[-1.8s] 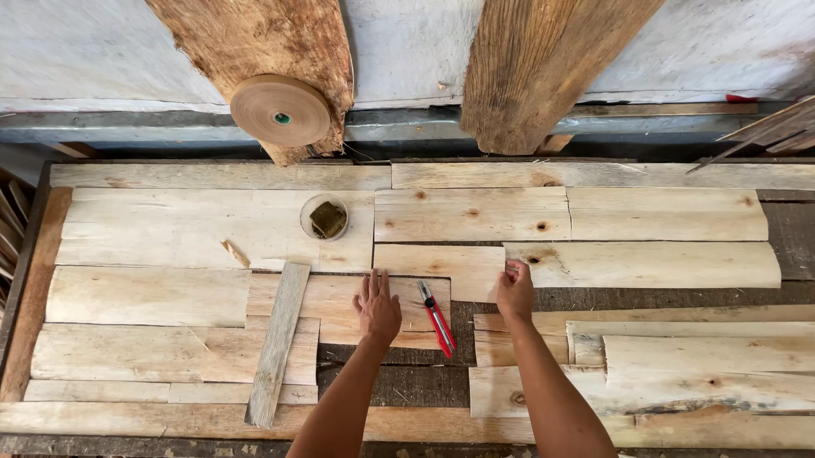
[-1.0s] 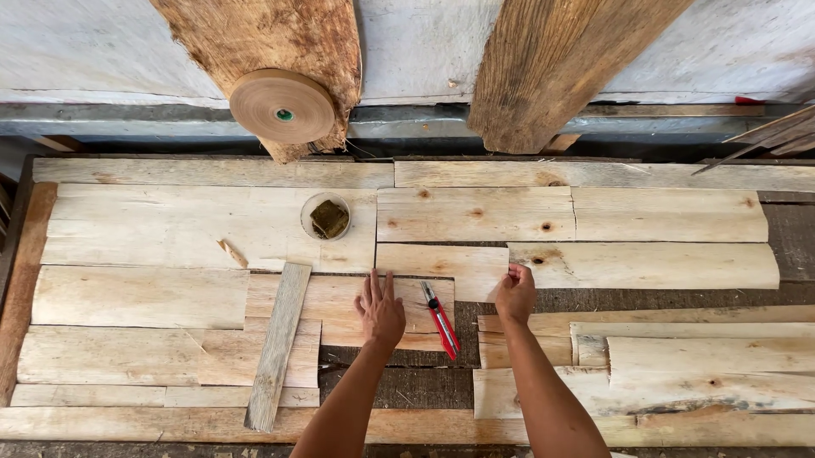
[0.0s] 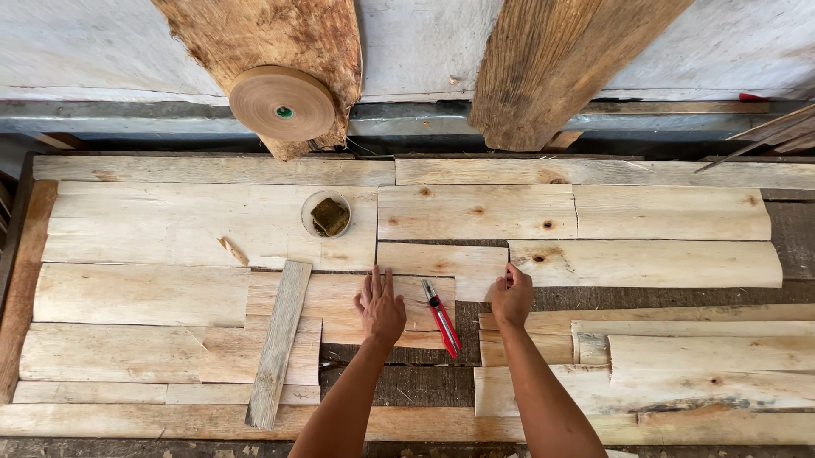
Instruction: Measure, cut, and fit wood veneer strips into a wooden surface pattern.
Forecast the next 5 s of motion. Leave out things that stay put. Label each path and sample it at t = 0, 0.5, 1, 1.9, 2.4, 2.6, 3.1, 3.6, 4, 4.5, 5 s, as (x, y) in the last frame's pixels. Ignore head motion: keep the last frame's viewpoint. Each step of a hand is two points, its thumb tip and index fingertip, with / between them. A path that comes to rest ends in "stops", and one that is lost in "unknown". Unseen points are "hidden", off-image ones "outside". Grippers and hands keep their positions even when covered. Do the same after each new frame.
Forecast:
red utility knife: (442, 318) (442, 318) (442, 318) (442, 318) (442, 318) (442, 318) (442, 318) (442, 318) (442, 318) (437, 319) (458, 322)
left hand: (399, 296)/(386, 268) (397, 295)/(384, 268) (399, 294)/(385, 267) (399, 292)/(386, 266) (398, 292)/(387, 265) (397, 293)/(391, 266) (390, 309)/(406, 269) (394, 307)/(405, 267) (394, 306)/(409, 268) (397, 309)/(412, 271) (408, 304)/(411, 270)
right hand: (500, 277)/(508, 265) (503, 277)/(508, 266) (495, 280)/(505, 268) (493, 282)/(504, 271) (485, 286)/(498, 274) (469, 288)/(491, 275) (465, 292)/(483, 279) (465, 294)/(480, 280) (470, 302)/(480, 280) (427, 331)/(438, 310) (451, 335)/(465, 313)

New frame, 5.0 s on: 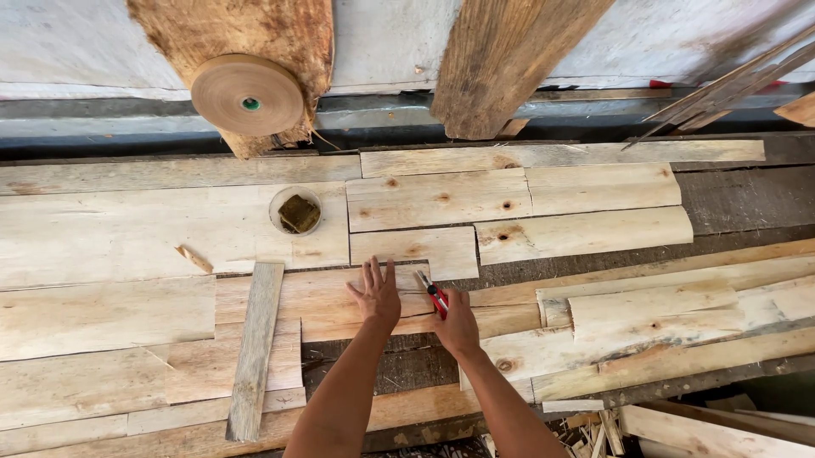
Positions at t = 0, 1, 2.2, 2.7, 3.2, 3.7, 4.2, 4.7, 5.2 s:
red utility knife: (438, 303) (459, 289) (458, 290) (460, 285) (438, 293) stops
left hand: (389, 291)/(388, 258) (405, 285)/(393, 254) (405, 284)/(398, 254) (405, 283)/(398, 255) (395, 285)/(372, 263) (369, 306)/(335, 294) (372, 306)/(337, 292) stops
right hand: (435, 314)/(446, 292) (464, 294)/(469, 287) (461, 294)/(462, 278) (460, 289)/(461, 278) (433, 296)/(438, 293) stops

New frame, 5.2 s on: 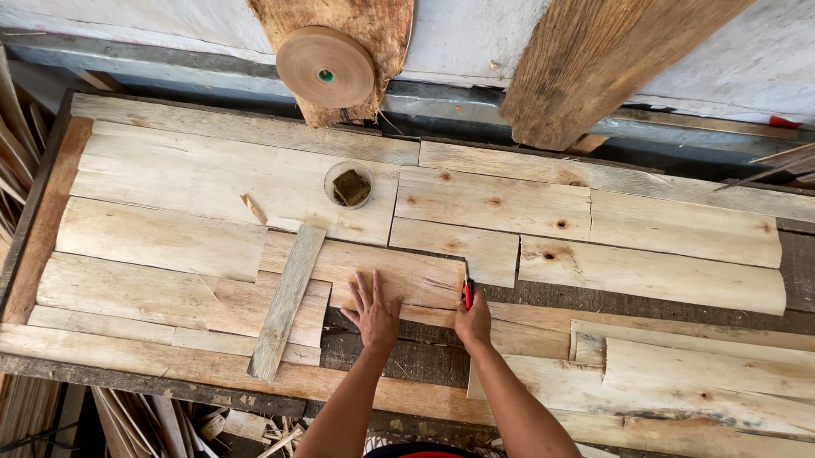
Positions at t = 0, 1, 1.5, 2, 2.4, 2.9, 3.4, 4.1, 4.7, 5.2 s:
red utility knife: (469, 298) (473, 298) (470, 296) (472, 294) (475, 291) (469, 291) (468, 291) (480, 284) (512, 286) (510, 286)
left hand: (402, 295)/(376, 270) (404, 298)/(378, 270) (403, 298)/(378, 271) (403, 298)/(379, 271) (405, 300)/(381, 271) (404, 300)/(381, 272) (406, 294)/(398, 259) (421, 297)/(409, 248) (404, 291)/(418, 246) (406, 291)/(424, 249)
right hand: (459, 299)/(466, 296) (464, 297)/(471, 289) (461, 298)/(468, 288) (463, 298)/(469, 286) (464, 297)/(470, 287) (457, 292)/(467, 279) (456, 294)/(462, 281) (472, 286)/(478, 277) (505, 288)/(513, 280) (502, 290)/(513, 279)

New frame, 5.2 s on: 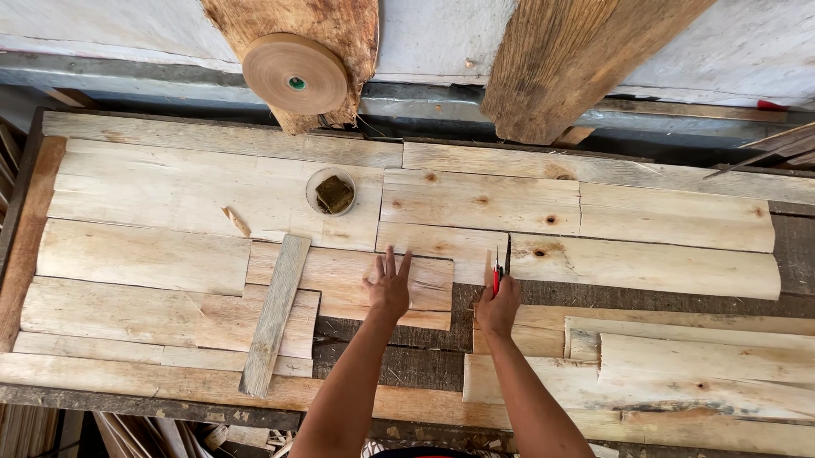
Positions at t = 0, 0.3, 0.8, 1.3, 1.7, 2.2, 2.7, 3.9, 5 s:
red utility knife: (497, 281) (495, 283) (505, 282) (507, 280) (507, 279) (507, 280) (471, 300) (446, 295) (445, 294)
left hand: (392, 292)/(409, 249) (391, 290)/(410, 249) (391, 291)/(415, 253) (392, 298)/(420, 256) (394, 296)/(427, 259) (401, 295)/(427, 259) (430, 292)/(440, 257) (412, 295)/(445, 258) (419, 297)/(445, 257)
right hand: (489, 285)/(500, 274) (487, 285)/(497, 276) (495, 284)/(506, 277) (496, 283)/(508, 277) (496, 281)/(508, 274) (496, 283)/(508, 275) (471, 289)/(471, 292) (442, 296)/(457, 267) (441, 301)/(456, 267)

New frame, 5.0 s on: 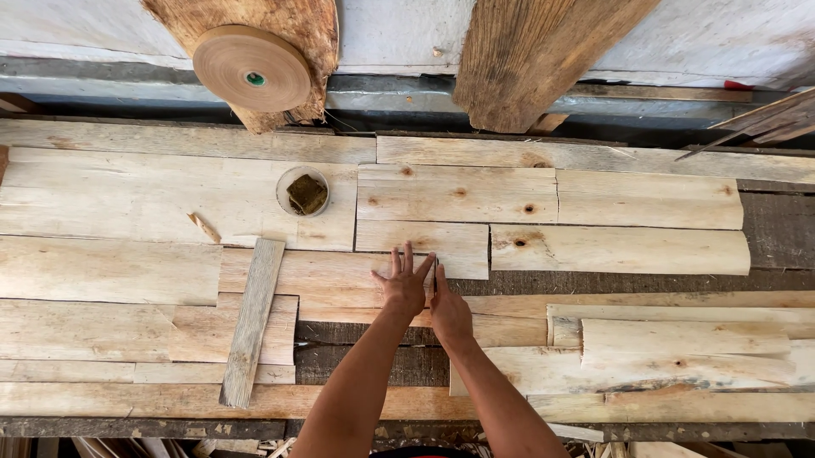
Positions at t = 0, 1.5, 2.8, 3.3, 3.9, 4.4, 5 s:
red utility knife: (436, 290) (473, 287) (436, 299) (433, 295) (432, 299) stops
left hand: (409, 294)/(432, 253) (447, 257)/(445, 224) (425, 288)/(430, 256) stops
right hand: (431, 297)/(445, 262) (471, 285)/(486, 257) (433, 301)/(445, 270) (430, 296)/(442, 268) (430, 303)/(442, 272) stops

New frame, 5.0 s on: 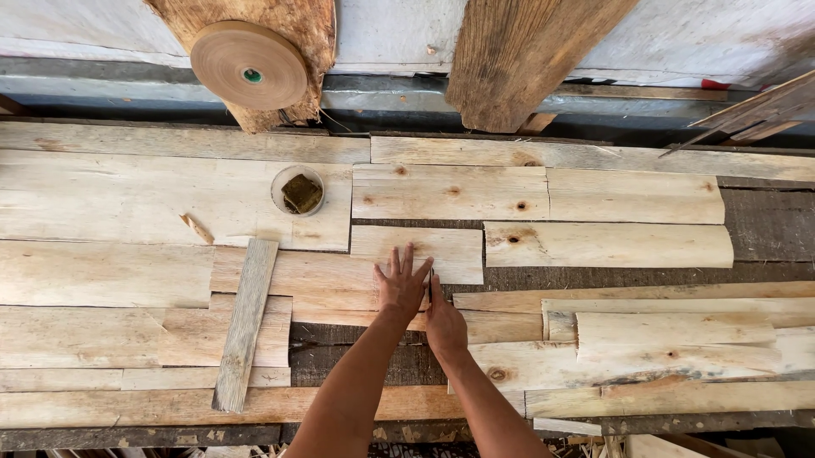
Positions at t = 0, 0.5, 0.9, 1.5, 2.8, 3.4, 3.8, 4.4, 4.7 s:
right hand: (429, 307)/(438, 274) (428, 314)/(441, 281) (426, 321)/(440, 290) (440, 313)/(454, 279) (436, 292)/(443, 264) stops

